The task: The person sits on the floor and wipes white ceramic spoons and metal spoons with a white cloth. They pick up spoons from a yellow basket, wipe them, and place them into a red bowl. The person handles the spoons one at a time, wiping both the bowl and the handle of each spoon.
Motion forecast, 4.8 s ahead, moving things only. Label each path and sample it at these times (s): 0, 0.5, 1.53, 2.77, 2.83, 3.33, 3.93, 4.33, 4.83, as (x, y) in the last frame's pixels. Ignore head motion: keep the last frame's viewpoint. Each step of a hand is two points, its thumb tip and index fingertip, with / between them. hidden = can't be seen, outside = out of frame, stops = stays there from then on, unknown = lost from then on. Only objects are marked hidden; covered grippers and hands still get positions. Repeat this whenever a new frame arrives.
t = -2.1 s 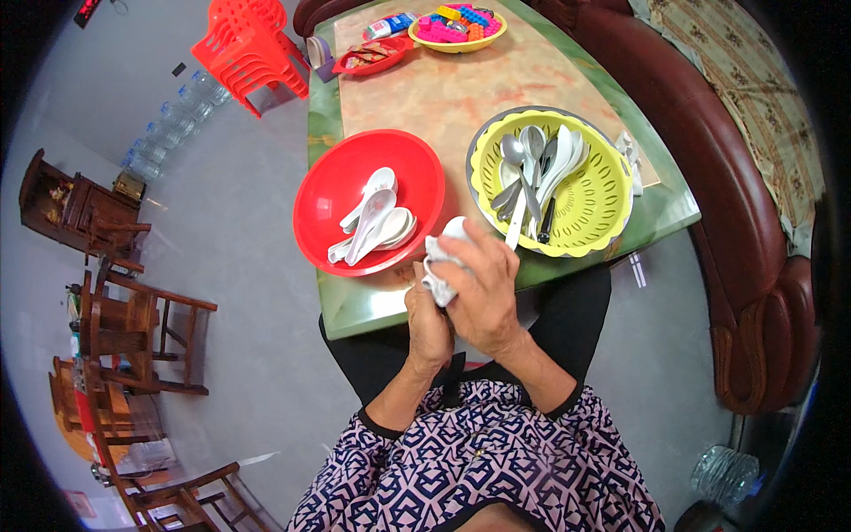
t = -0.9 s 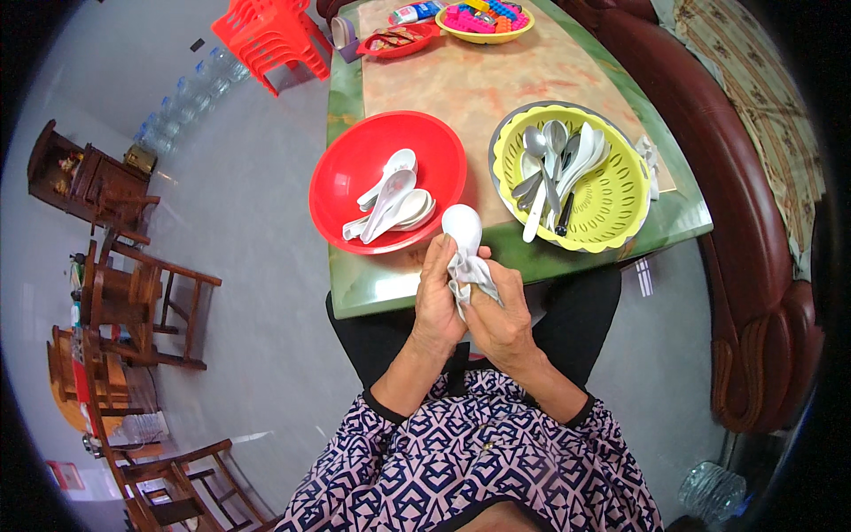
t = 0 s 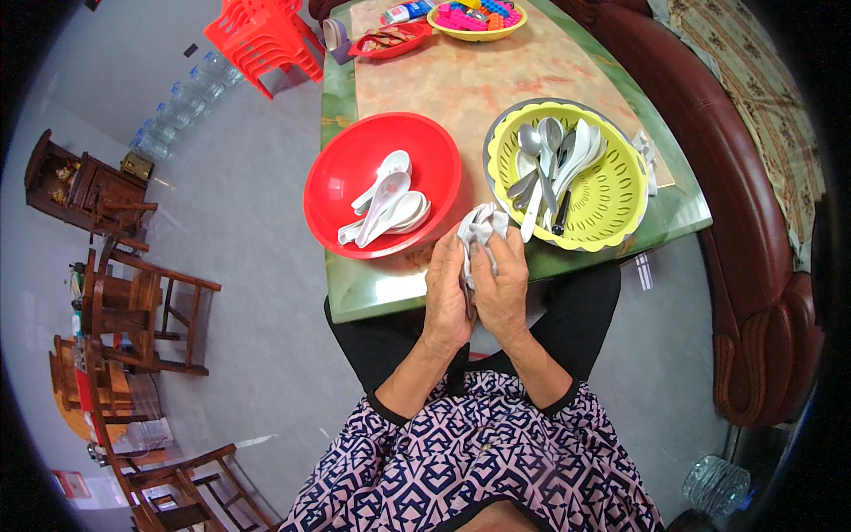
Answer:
white cloth: (481, 231) (501, 249) (457, 234) (445, 288) (444, 294) (473, 253) (461, 293) (461, 289) (461, 315)
white ceramic spoon with red motif: (467, 273) (462, 259) (457, 286) (441, 260) (440, 258) (448, 266) (441, 250) (442, 253) (423, 260)
left hand: (444, 237)/(471, 224) (436, 244)/(465, 236) (436, 249)/(457, 231) (413, 246)/(446, 231) (410, 245)/(443, 230) (415, 241)/(449, 222) (415, 248)/(431, 222) (441, 239)/(438, 232) (416, 239)/(417, 238)
right hand: (479, 249)/(475, 241) (491, 255)/(494, 232) (460, 248)/(460, 227) (451, 293)/(444, 274) (452, 302)/(443, 284) (471, 269)/(471, 245) (449, 277)/(449, 263) (446, 264)/(441, 256) (449, 297)/(439, 300)

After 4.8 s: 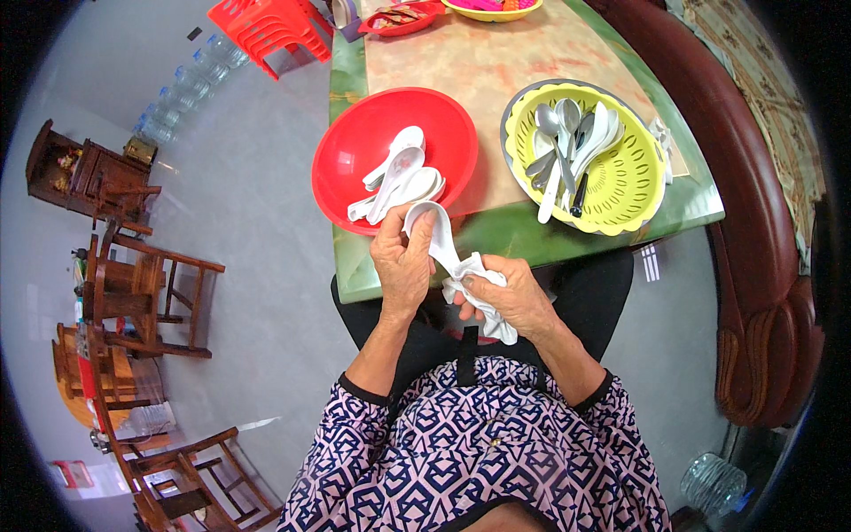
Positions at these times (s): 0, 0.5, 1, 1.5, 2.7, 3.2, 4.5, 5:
white cloth: (481, 295) (464, 277) (473, 291) (479, 223) (495, 216) stops
white ceramic spoon with red motif: (437, 238) (432, 243) (427, 222) (406, 208) (403, 196) (395, 174) stops
left hand: (431, 215)/(432, 215) (428, 228)/(426, 225) (415, 219)/(435, 224) (413, 227)/(425, 242) (382, 226)/(382, 237) (380, 190)/(371, 205) (540, 165)/(531, 162) (544, 148)/(536, 144)
right hand: (464, 277)/(454, 281) (443, 263)/(438, 263) (462, 275)/(455, 275) (467, 239)/(484, 202) (488, 221)/(473, 211) (435, 221)/(434, 211) (555, 183)/(572, 181) (568, 182)/(569, 179)

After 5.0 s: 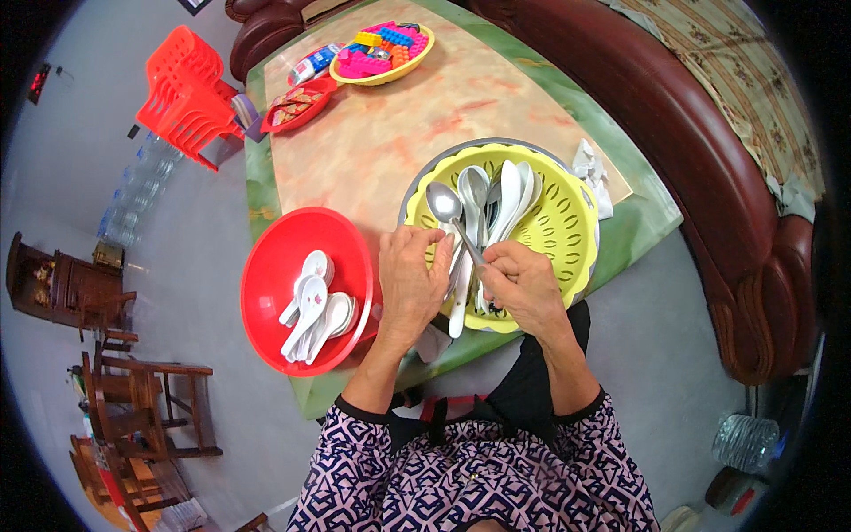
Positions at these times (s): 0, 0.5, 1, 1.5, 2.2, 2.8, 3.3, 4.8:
white cloth: (433, 342) (433, 342) (394, 325) (390, 368) (384, 376) (383, 356) (384, 380) (392, 426)
metal spoon: (460, 230) (375, 364) (355, 397) (357, 395) (370, 388) (381, 395) (377, 392) (357, 392)
left hand: (448, 244)/(441, 238) (370, 356)/(392, 349) (356, 394)/(369, 394) (363, 393)/(369, 378) (376, 394)/(393, 381) (388, 399)/(398, 374) (385, 394)/(390, 395) (332, 351)/(352, 353)
right hand: (481, 274)/(484, 266) (405, 414)/(409, 397) (405, 353)/(400, 330) (401, 372)/(390, 358) (392, 379)/(394, 364) (382, 338)/(383, 313) (382, 366)/(375, 342) (388, 413)/(383, 416)

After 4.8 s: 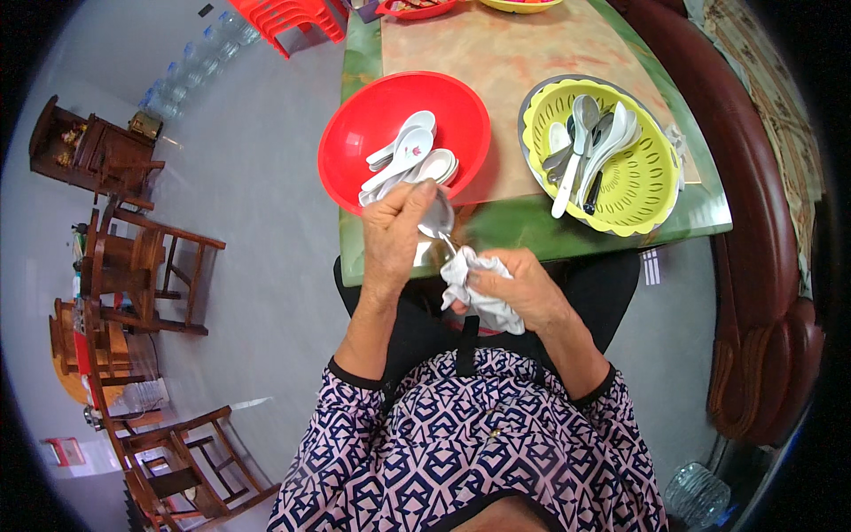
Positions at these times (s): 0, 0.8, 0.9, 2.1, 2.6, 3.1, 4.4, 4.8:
white cloth: (476, 286) (463, 274) (467, 284) (471, 284) (511, 315) (477, 321) (521, 268) (474, 257)
metal spoon: (447, 241) (440, 234) (439, 241) (456, 240) (422, 247) (428, 250) (447, 243) (450, 237)
left hand: (435, 190)/(449, 203) (430, 193)/(431, 211) (425, 187)/(424, 209) (443, 199)/(447, 200) (388, 173)/(407, 186) (396, 181)/(412, 196) (403, 214)/(429, 220) (422, 219)/(442, 228)
right hand: (468, 277)/(455, 283) (452, 258)/(441, 262) (460, 270)/(451, 269) (459, 282)/(454, 279) (504, 304)/(491, 303) (468, 317)/(458, 318) (524, 266)/(521, 240) (470, 248)/(466, 242)

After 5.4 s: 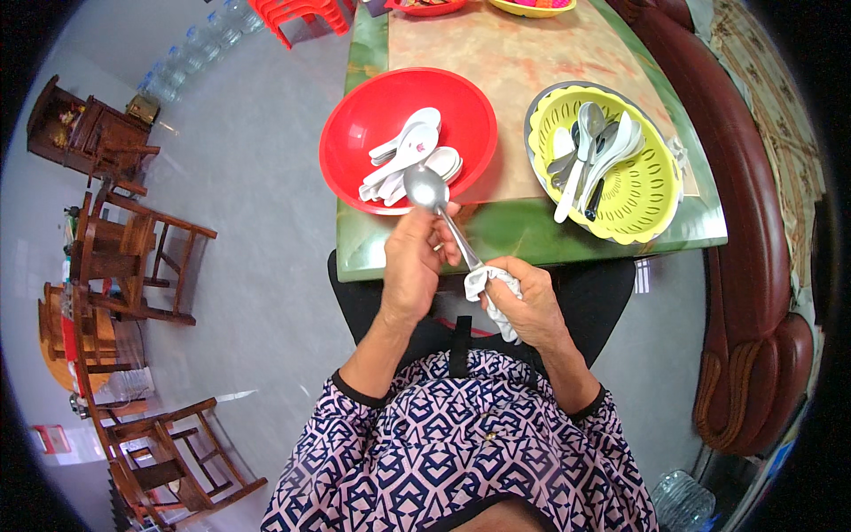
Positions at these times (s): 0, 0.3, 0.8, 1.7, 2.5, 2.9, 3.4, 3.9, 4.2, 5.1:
white cloth: (495, 294) (481, 306) (473, 225) (481, 196) (456, 249) (477, 292) (490, 208) (509, 223) stops
metal spoon: (449, 222) (448, 218) (453, 225) (461, 237) (445, 223) (453, 225) (413, 210) (420, 214) (444, 198) (369, 140)
left hand: (432, 211)/(453, 211) (447, 230)/(460, 224) (476, 268)/(480, 252) (451, 242)/(465, 232) (447, 233)/(458, 217) (450, 225)/(464, 216) (406, 203)/(418, 199) (421, 212)/(432, 211) (448, 215)/(461, 212) (365, 164)/(353, 168)
right hand: (489, 283)/(479, 280) (487, 287)/(481, 279) (492, 217)/(487, 196) (477, 214)/(482, 192) (465, 273)/(459, 261) (470, 284)/(466, 273) (503, 224)/(499, 210) (485, 265)/(492, 239) (465, 270)/(462, 284) (427, 237)/(426, 229)

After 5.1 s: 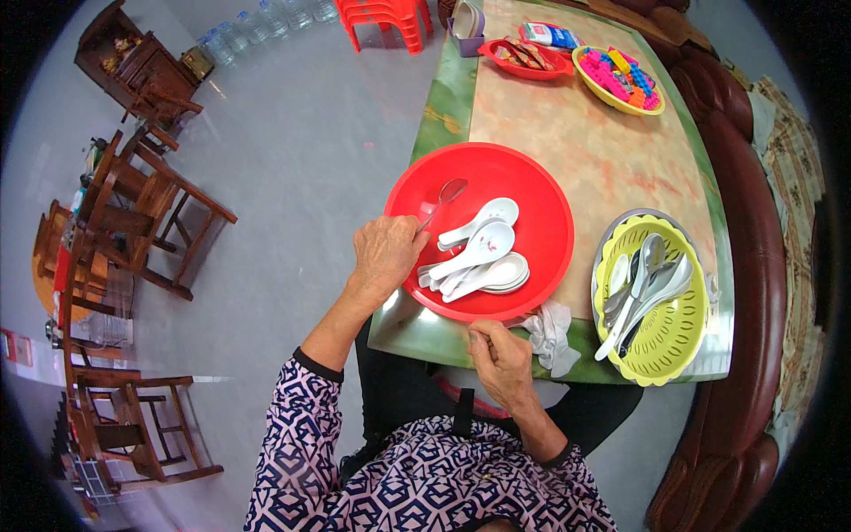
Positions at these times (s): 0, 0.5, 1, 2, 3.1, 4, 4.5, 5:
white cloth: (551, 336) (551, 336) (551, 336) (551, 336) (551, 336) (543, 354) (534, 331) (596, 325)
metal spoon: (436, 209) (472, 202) stops
metal spoon: (649, 263) (649, 263) (649, 263) (640, 260) (498, 357) (508, 375) stops
left hand: (426, 235)/(412, 234) (412, 227)/(403, 213) (606, 305)/(605, 288) (633, 274)/(620, 269) (481, 328)/(497, 326) (513, 362)/(523, 344) (523, 368)/(519, 333) (499, 343)/(522, 324)
right hand: (473, 337)/(475, 329) (470, 351)/(476, 346) (544, 380)/(547, 376) (611, 332)/(624, 330) (501, 398)/(491, 400) (526, 382)/(545, 363) (534, 357)/(542, 333) (593, 343)/(608, 328)

